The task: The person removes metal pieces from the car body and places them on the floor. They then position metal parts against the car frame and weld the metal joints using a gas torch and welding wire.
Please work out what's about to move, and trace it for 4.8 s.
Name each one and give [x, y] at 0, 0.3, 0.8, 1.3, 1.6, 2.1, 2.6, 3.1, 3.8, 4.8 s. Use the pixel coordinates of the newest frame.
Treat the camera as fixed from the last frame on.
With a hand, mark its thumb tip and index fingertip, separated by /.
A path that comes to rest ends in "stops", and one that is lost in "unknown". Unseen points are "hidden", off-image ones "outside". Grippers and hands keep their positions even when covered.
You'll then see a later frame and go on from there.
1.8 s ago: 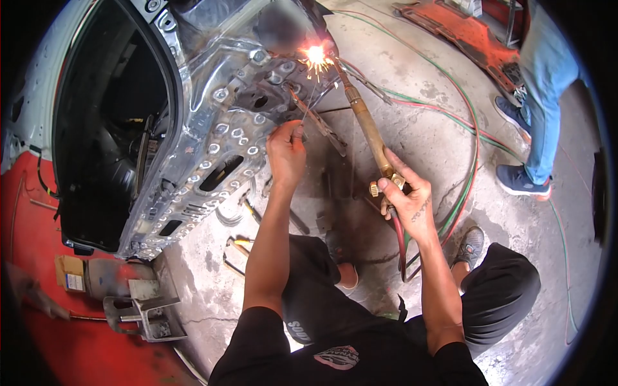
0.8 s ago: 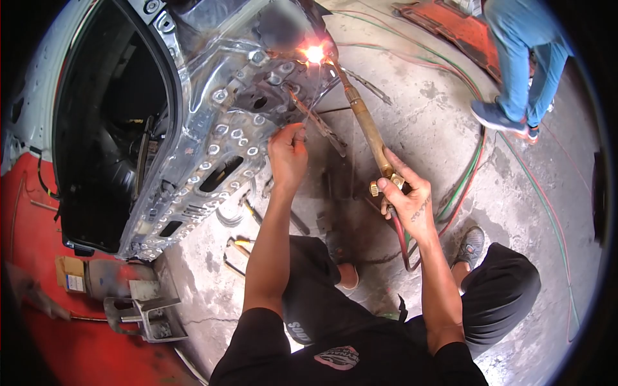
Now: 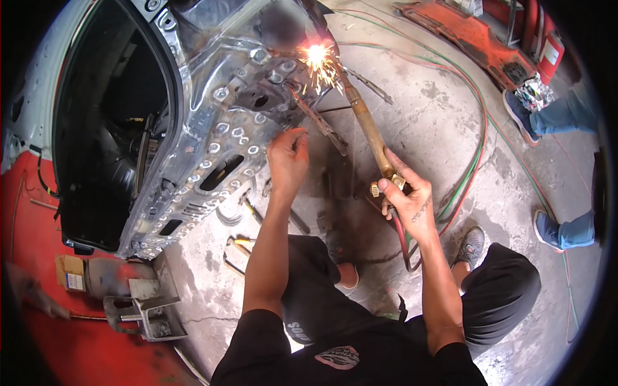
brass gas welding torch: [371, 131] [370, 130] [370, 132] [426, 149] [464, 161] [478, 157] [496, 159] [506, 157] [518, 157] [506, 142]
thin welding wire: [312, 111] [325, 126] [358, 175] [370, 205] [352, 205] hidden hidden hidden hidden hidden
flat wooden stick: [326, 181] [326, 181] [326, 181] [326, 181] [326, 181] [326, 181] [328, 190] [353, 168] [332, 99] [327, 90]
left hand: [304, 136]/[303, 131] [314, 148]/[315, 142] [347, 181]/[349, 180] [368, 208]/[368, 208] [363, 209]/[364, 201] [395, 224]/[391, 214] [334, 211]/[323, 209] [362, 196]/[358, 196] [347, 118]/[341, 118] [343, 117]/[342, 116]
right hand: [380, 182]/[384, 154] [379, 182]/[383, 154] [378, 182]/[384, 154] [424, 176]/[433, 148] [474, 187]/[478, 168] [487, 190]/[492, 171] [505, 195]/[509, 178] [515, 199]/[516, 175] [526, 206]/[527, 181] [517, 197]/[518, 170]

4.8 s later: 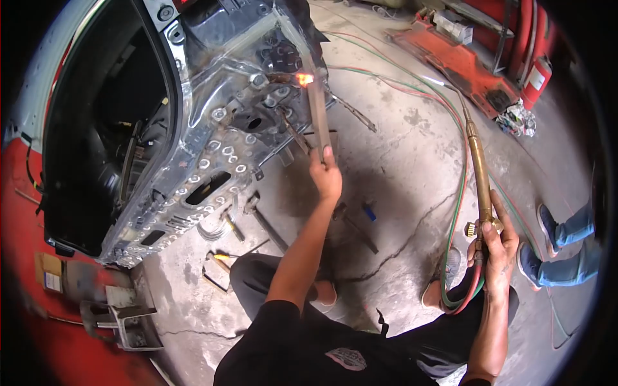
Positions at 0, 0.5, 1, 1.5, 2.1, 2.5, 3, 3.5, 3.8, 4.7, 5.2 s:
brass gas welding torch: [480, 172] [476, 172] [475, 170] [471, 181] [466, 169] [477, 175] [494, 175] [492, 176] [484, 174] [477, 184] [473, 166]
flat wooden stick: [318, 118] [320, 103] [330, 153] [301, 208] [296, 199] stops
small metal hammer with dark grip: [356, 229] [356, 229] [356, 229] [356, 229] [355, 227] [360, 217] [350, 167] [304, 118] [305, 117] [369, 241] [366, 258]
left hand: [329, 144]/[328, 142] [330, 144]/[328, 143] [338, 178]/[337, 178] [312, 222]/[301, 220] [371, 237]/[360, 234] [360, 222]/[363, 224] [346, 189]/[349, 188] [293, 133]/[285, 134] [294, 125]/[286, 133] [367, 247]/[358, 252] [352, 231]/[353, 225]
right hand: [487, 220]/[491, 195] [484, 223]/[489, 196] [480, 221]/[486, 194] [481, 217]/[484, 197] [475, 211]/[482, 192] [485, 213]/[488, 192] [498, 218]/[500, 192] [494, 220]/[498, 193] [489, 218]/[493, 191] [487, 217]/[487, 196] [480, 205]/[487, 189]

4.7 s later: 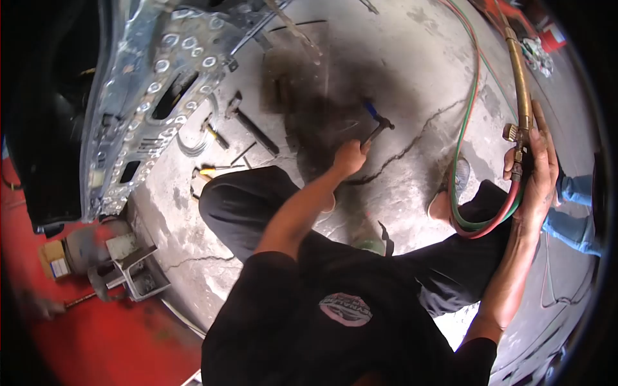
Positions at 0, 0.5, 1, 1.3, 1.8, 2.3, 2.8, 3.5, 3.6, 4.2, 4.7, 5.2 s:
brass gas welding torch: [521, 85] [515, 64] [514, 72] [499, 70] [476, 46] [434, 35] [381, 15] [380, 13] [378, 13] [420, 38] [446, 45] [491, 43]
thin welding wire: hidden hidden [357, 128] [356, 126] [283, 11] outside outside [251, 3] [258, 1] [247, 85] [149, 277] hidden
small metal hammer with dark grip: [371, 138] [367, 158] stops
left hand: [369, 145]/[359, 151] [350, 127]/[350, 120] [366, 118]/[369, 121] [367, 108]/[369, 109] [288, 22]/[283, 12] [271, 24]/[274, 13] [251, 25]/[263, 19] [246, 28]/[256, 25] [249, 28]/[257, 24] [239, 107]/[239, 100] [135, 273]/[138, 268] [152, 236]/[157, 231]
right hand: [536, 128]/[528, 105] [530, 110]/[527, 98] [525, 121]/[523, 99] [506, 132]/[508, 99] [487, 118]/[489, 75] [440, 98]/[444, 60] [390, 74]/[394, 45] [390, 65]/[391, 39] [389, 66]/[390, 39] [425, 57]/[422, 56] [456, 64]/[444, 57] [516, 80]/[504, 57]

